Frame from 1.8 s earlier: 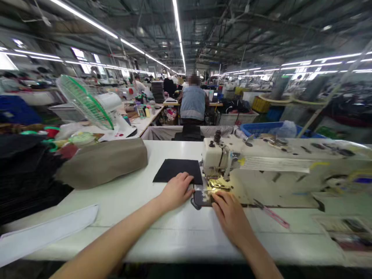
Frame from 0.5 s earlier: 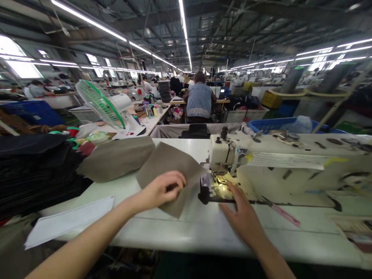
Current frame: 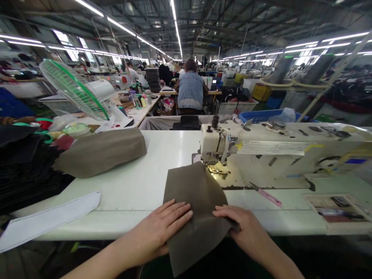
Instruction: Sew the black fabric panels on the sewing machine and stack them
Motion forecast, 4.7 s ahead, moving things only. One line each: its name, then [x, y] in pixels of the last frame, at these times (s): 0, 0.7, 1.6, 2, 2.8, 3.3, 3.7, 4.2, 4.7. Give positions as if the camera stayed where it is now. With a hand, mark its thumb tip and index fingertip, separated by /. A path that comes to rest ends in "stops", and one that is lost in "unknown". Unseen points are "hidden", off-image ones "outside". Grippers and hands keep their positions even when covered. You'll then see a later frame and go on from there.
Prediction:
black fabric panel with grey-brown reverse: [196, 211] [194, 193] [195, 193] [191, 194] [195, 197] [188, 185] [187, 182] [187, 180] [186, 167]
left hand: [174, 245]/[195, 215] [179, 184]/[177, 187] [178, 182]/[175, 186] [170, 180]/[167, 186] [192, 197]/[193, 180] [203, 195]/[205, 176] [201, 193]/[205, 175] [199, 195]/[207, 181] [200, 194]/[210, 186]
right hand: [227, 225]/[212, 216] [213, 192]/[211, 187] [212, 188]/[209, 186] [212, 189]/[209, 188] [205, 195]/[202, 182] [211, 191]/[206, 181] [210, 190]/[206, 180] [212, 196]/[206, 186] [212, 189]/[207, 183]

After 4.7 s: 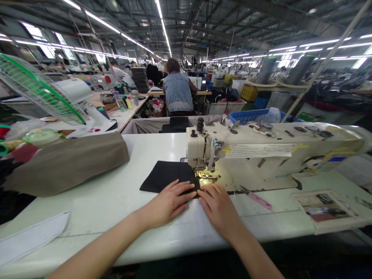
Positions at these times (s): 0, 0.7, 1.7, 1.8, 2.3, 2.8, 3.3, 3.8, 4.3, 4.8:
black fabric panel with grey-brown reverse: [170, 177] [165, 164] [149, 177] [151, 165] [164, 210] [170, 205] [169, 195] [171, 196] [171, 181] [170, 166]
left hand: [188, 205]/[199, 195] [188, 183]/[195, 176] [171, 175]/[176, 172] [151, 157]/[156, 151] [163, 208]/[173, 194] [189, 203]/[195, 186] [190, 194]/[195, 179] [189, 194]/[194, 179] [189, 209]/[199, 199] [188, 182]/[195, 176]
right hand: [201, 198]/[195, 192] [203, 194]/[198, 188] [210, 196]/[207, 193] [210, 197]/[206, 193] [191, 197]/[185, 187] [200, 199]/[195, 189] [200, 191]/[193, 186] [199, 194]/[194, 188] [201, 204]/[197, 199] [199, 186]/[196, 185]

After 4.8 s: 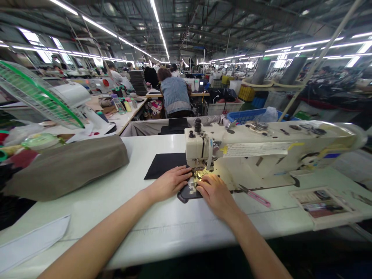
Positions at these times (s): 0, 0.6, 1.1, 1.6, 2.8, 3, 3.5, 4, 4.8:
black fabric panel with grey-brown reverse: [169, 166] [163, 165] [139, 171] outside stops
black fabric panel with grey-brown reverse: [71, 167] [71, 167] [71, 167] [67, 171] [179, 214] [180, 212] [178, 205] stops
left hand: [188, 183]/[194, 176] [187, 182]/[193, 175] [178, 184]/[178, 171] [107, 160]/[110, 163] [163, 255]/[170, 262] [161, 229]/[161, 228] [163, 197]/[161, 203] [159, 201]/[158, 204] [159, 200]/[160, 201]
right hand: [199, 186]/[196, 185] [202, 197]/[198, 189] [202, 198]/[198, 190] [201, 204]/[200, 193] [206, 238]/[197, 236] [203, 233]/[198, 238] [201, 195]/[204, 180] [202, 196]/[198, 194] [203, 194]/[199, 192]

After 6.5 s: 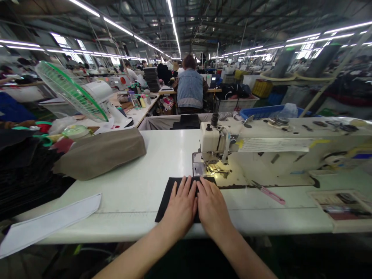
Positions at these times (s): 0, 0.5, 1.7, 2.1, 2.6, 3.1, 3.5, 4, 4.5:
black fabric panel with grey-brown reverse: [187, 198] [186, 189] [185, 180] [183, 164] [182, 156] [182, 156] [182, 154] [182, 155] [175, 149]
left hand: [194, 196]/[196, 182] [208, 200]/[210, 180] [202, 212]/[215, 200] [200, 187]/[209, 180] [199, 175]/[206, 169] [200, 174]/[207, 169] [199, 172]/[206, 168] [199, 171]/[198, 158] [165, 149]/[169, 142]
right hand: [203, 193]/[196, 182] [213, 192]/[207, 183] [215, 204]/[209, 195] [211, 183]/[208, 178] [212, 184]/[209, 179] [212, 184]/[210, 178] [212, 185]/[209, 178] [216, 185]/[212, 180] [221, 187]/[218, 184]

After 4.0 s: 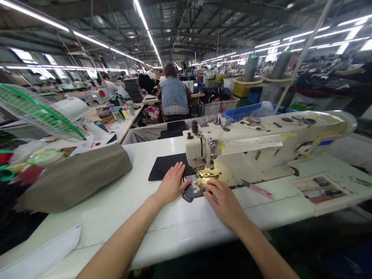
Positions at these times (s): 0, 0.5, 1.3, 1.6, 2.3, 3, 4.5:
black fabric panel with grey-brown reverse: [170, 167] [161, 162] [175, 203] [177, 198] [178, 194] [174, 181] [160, 175]
left hand: [189, 180]/[187, 167] [151, 164]/[154, 156] [192, 204]/[196, 188] [195, 201]/[200, 183] [193, 198]/[198, 182] [192, 205]/[202, 197] [178, 185]/[179, 174]
right hand: [207, 192]/[203, 188] [212, 193]/[209, 191] [201, 203]/[195, 194] [203, 199]/[198, 191] [203, 197]/[198, 190] [205, 200]/[201, 197] [205, 196]/[202, 188]

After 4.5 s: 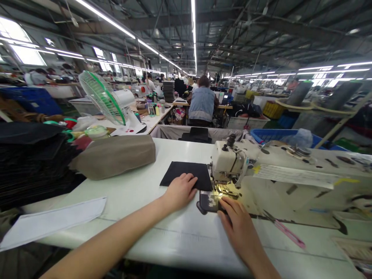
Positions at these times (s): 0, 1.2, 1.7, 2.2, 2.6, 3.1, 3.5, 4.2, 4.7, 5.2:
black fabric panel with grey-brown reverse: [188, 175] outside stops
black fabric panel with grey-brown reverse: [115, 156] [113, 154] [112, 155] [150, 189] [200, 233] [204, 258] [202, 217] [201, 218] [201, 218] [200, 221]
left hand: [195, 189]/[198, 179] [139, 154]/[137, 156] [146, 157]/[146, 158] unknown
right hand: [221, 211]/[219, 201] [219, 214]/[219, 203] [220, 215]/[219, 203] [220, 214]/[218, 203] [225, 239]/[216, 217] outside/[224, 272] [221, 217]/[221, 199] [225, 218]/[219, 213] [224, 216]/[218, 213] [224, 216]/[219, 217]

